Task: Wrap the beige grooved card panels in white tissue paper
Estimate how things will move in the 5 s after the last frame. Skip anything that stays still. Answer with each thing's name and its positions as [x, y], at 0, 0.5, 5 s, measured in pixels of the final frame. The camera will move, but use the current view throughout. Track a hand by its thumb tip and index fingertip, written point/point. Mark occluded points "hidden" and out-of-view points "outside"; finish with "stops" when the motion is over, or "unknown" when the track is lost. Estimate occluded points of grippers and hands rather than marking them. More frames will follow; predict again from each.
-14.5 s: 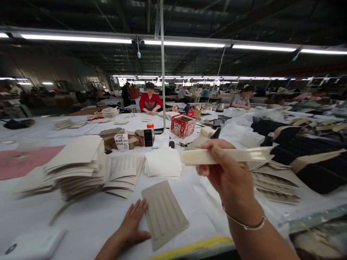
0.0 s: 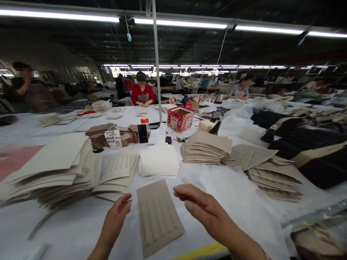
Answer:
left hand: [132, 204]/[130, 197] [151, 206]/[154, 197] [142, 175]/[141, 172]
right hand: [187, 207]/[177, 194] [171, 216]/[164, 205] unknown

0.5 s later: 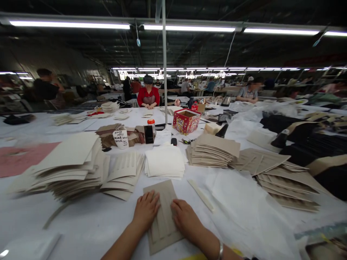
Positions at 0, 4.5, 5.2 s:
left hand: [157, 204]/[160, 195] [149, 173]/[148, 169] [156, 161]/[155, 160]

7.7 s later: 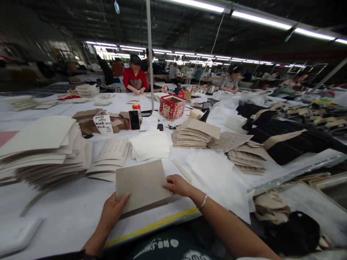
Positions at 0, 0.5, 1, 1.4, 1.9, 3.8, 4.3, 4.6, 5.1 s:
beige sheet with white back: [142, 186] [151, 199] [155, 196] [155, 196] [154, 196] hidden [155, 201] [174, 173] [149, 188]
thin white backing paper: hidden hidden hidden hidden hidden [199, 170] [208, 171] [215, 172] [215, 172]
left hand: [130, 195]/[128, 192] [128, 194]/[128, 184] [139, 230]/[141, 228] [141, 229]/[140, 229] [141, 229]/[140, 230] unknown
right hand: [165, 186]/[169, 189] [177, 180]/[171, 177] [143, 226]/[144, 225] [144, 229]/[143, 231] [144, 228]/[142, 231] [207, 151]/[204, 151] unknown

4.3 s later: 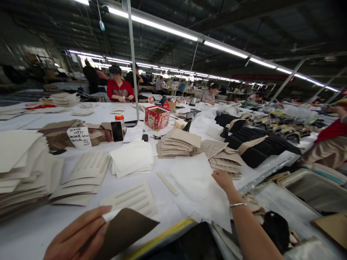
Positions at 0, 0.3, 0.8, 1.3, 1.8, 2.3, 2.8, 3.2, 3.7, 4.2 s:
beige sheet with white back: [126, 230] [145, 193] [126, 210] [132, 207] [130, 209] [132, 207] [131, 206] [131, 206] [132, 207] [132, 209]
left hand: [102, 234]/[110, 220] [117, 221]/[135, 204] [110, 211]/[113, 203] [120, 216]/[118, 208] [119, 218]/[116, 213] [120, 216]/[116, 212] [120, 215]/[116, 211] [120, 216]/[117, 212] [120, 217]/[116, 212] [111, 232]/[112, 221]

